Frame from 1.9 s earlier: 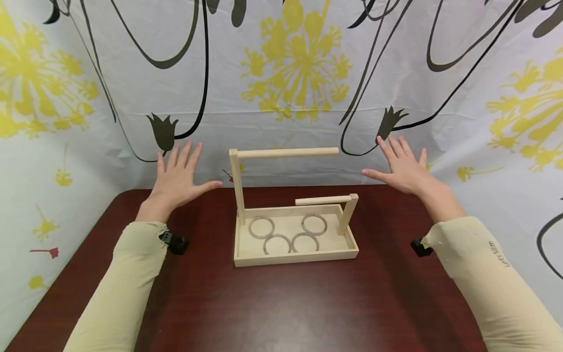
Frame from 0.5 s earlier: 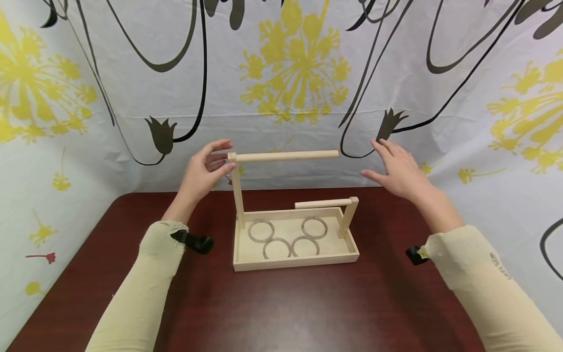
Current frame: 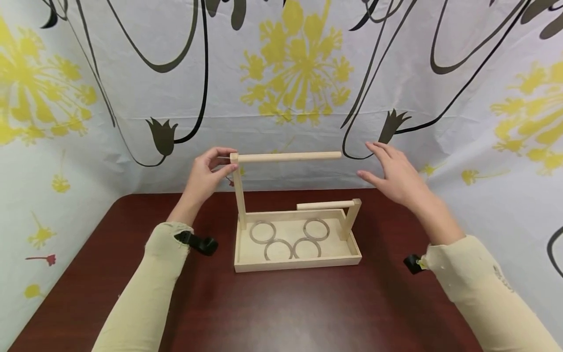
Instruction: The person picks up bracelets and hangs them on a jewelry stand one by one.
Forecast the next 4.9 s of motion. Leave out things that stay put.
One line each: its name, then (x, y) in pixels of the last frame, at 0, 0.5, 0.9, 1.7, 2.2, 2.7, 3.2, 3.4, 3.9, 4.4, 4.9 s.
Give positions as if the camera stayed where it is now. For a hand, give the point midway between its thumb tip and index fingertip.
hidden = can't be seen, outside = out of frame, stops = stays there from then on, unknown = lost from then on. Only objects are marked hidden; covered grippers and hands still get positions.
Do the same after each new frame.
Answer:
right hand: (366, 158) (352, 161) (338, 165) (316, 183) (297, 200) (280, 209) (265, 223) (263, 223) (268, 221) (270, 222) (265, 229)

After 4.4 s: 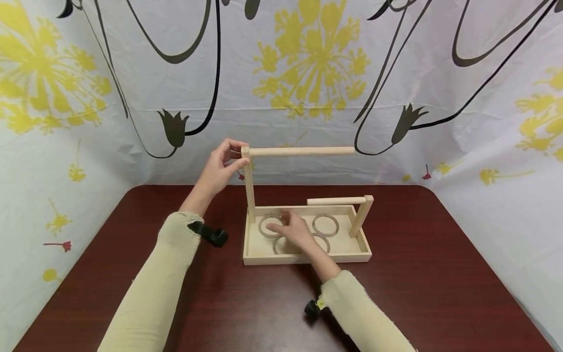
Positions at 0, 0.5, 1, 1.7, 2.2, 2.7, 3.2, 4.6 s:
translucent pale pink bangle: (272, 227) (272, 227) (270, 227) (273, 222) (271, 213) (272, 203) (288, 189) (356, 167)
right hand: (279, 217) (274, 224) (273, 227) (275, 218) (274, 212) (276, 196) (295, 180) (367, 157)

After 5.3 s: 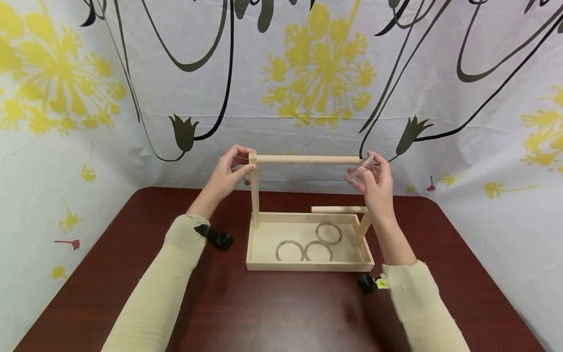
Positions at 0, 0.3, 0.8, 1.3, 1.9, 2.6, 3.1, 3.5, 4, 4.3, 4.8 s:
translucent pale pink bangle: (361, 168) (356, 164) (349, 163) (344, 163) (334, 164) (319, 165) (315, 167) stops
right hand: (371, 159) (365, 155) (357, 156) (351, 160) (339, 163) (327, 167) (322, 169) (320, 168) (325, 168) (327, 168) (331, 170)

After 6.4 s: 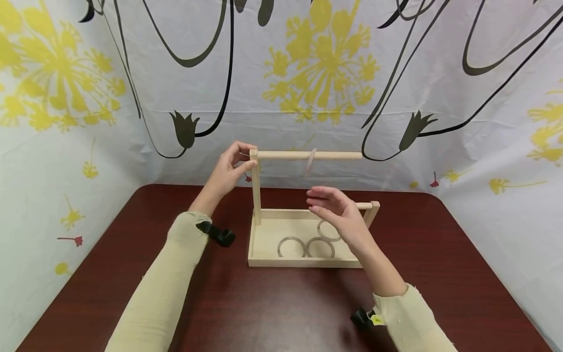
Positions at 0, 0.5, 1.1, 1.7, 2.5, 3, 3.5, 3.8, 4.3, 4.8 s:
translucent pale pink bangle: (291, 248) (291, 248) (291, 248) (291, 248) (291, 248) (290, 243) (286, 242) (285, 236) (281, 230) (277, 233)
right hand: (317, 199) (301, 222) (299, 231) (291, 237) (286, 243) (289, 244) (285, 241) (284, 233) (281, 226) (277, 229)

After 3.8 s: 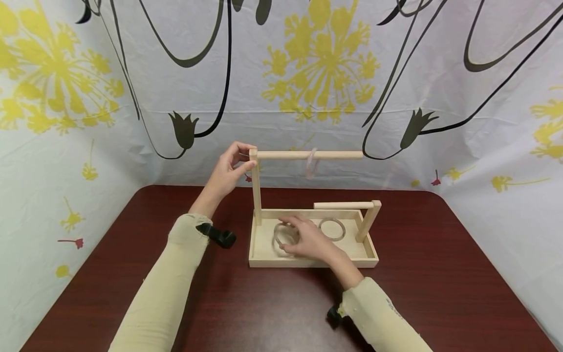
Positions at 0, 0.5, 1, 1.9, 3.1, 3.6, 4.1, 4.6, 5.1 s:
translucent pale pink bangle: (285, 237) (281, 231) (277, 233) (347, 161) (349, 155) (343, 156) (338, 162) (333, 164) (332, 165)
right hand: (284, 233) (281, 227) (277, 229) (350, 160) (354, 153) (346, 154) (340, 159) (336, 162) (346, 164)

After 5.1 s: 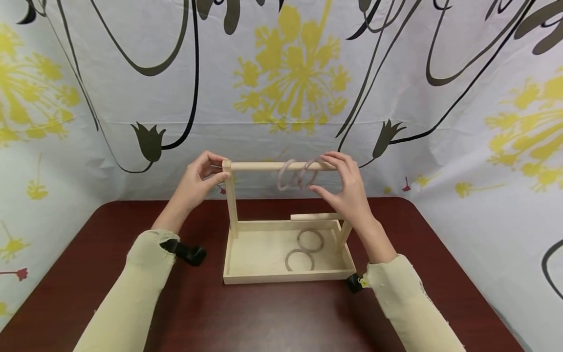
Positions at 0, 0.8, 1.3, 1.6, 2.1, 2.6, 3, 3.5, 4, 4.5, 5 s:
left hand: (232, 168) (233, 169) (233, 169) (232, 169) (233, 169) (234, 168) (236, 177) (238, 194) (264, 217) (291, 243) (306, 258)
right hand: (321, 174) (355, 191) (355, 205) (354, 211) (355, 216) stops

